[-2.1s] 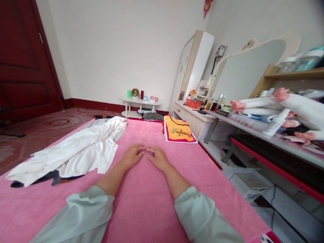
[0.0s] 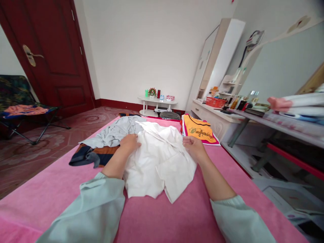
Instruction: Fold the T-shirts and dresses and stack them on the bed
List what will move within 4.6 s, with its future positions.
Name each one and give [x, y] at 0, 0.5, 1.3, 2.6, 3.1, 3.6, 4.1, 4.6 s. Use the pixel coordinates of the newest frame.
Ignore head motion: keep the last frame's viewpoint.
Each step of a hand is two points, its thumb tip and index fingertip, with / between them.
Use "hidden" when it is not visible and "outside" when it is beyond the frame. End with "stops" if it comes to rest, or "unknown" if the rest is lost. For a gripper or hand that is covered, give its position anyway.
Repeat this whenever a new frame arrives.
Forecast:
white T-shirt: [159, 159] [161, 156] [171, 138] [168, 153] [142, 162] [166, 158] [185, 151] [177, 130]
left hand: [140, 145]/[138, 138] [131, 129]/[130, 124] [128, 100]/[128, 93] [148, 148]/[146, 146] [150, 122]/[148, 119] [164, 124]/[168, 131] [181, 155]/[177, 149] [131, 104]/[129, 105]
right hand: [183, 144]/[183, 139] [200, 138]/[200, 141] [229, 120]/[231, 120] [180, 158]/[180, 153] [170, 141]/[169, 140] [193, 128]/[195, 124] [213, 120]/[216, 117] [229, 115]/[230, 111]

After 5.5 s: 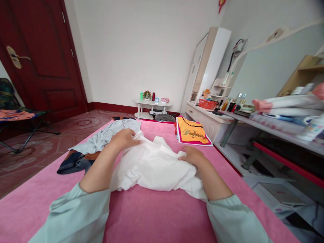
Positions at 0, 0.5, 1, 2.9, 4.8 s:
white T-shirt: [157, 165] [170, 139] [164, 118] [151, 184] hidden
left hand: [138, 141]/[135, 138] [111, 100]/[109, 98] [143, 88]/[137, 74] [91, 228]/[89, 230] unknown
right hand: [180, 158]/[182, 149] [215, 117]/[215, 118] [187, 99]/[195, 83] [206, 237]/[196, 227] unknown

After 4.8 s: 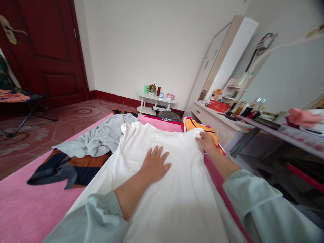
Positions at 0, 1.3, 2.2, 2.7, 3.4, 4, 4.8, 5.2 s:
white T-shirt: hidden hidden [164, 183] [163, 186] [165, 193] [165, 198] [162, 179] [159, 175]

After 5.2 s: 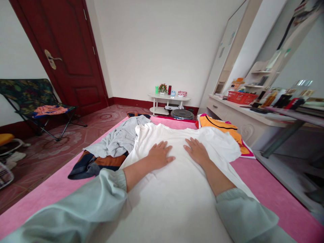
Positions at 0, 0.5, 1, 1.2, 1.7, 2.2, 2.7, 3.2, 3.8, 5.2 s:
white T-shirt: [175, 175] [171, 175] [171, 174] [170, 174] [170, 173] [173, 172] [173, 171] [174, 172] [172, 178] [180, 194]
left hand: [175, 158]/[172, 146] [139, 130]/[138, 126] [136, 117]/[133, 117] [129, 119]/[126, 118] [146, 124]/[148, 124] [171, 135]/[170, 132] [170, 135]/[165, 128] [169, 134]/[164, 128] unknown

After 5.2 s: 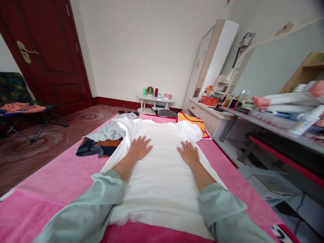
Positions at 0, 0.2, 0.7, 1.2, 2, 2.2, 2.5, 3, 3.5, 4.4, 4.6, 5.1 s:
right hand: [178, 147]/[182, 142] [178, 147]/[182, 142] [176, 147]/[182, 138] [175, 146]/[184, 134] unknown

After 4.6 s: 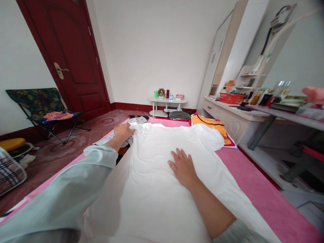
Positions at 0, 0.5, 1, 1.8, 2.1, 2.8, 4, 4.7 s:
white T-shirt: [168, 174] [168, 174] [168, 179] [160, 178] [162, 175] [172, 167] [181, 159] [179, 158]
left hand: [134, 130]/[130, 126] [142, 124]/[146, 120] [151, 144]/[152, 134] [109, 197]/[105, 194] [118, 183]/[113, 186] outside [176, 156]/[170, 146] [176, 156]/[170, 146]
right hand: [170, 161]/[172, 152] [170, 161]/[172, 152] [171, 161]/[172, 153] [162, 133]/[164, 132] [162, 124]/[163, 125] unknown

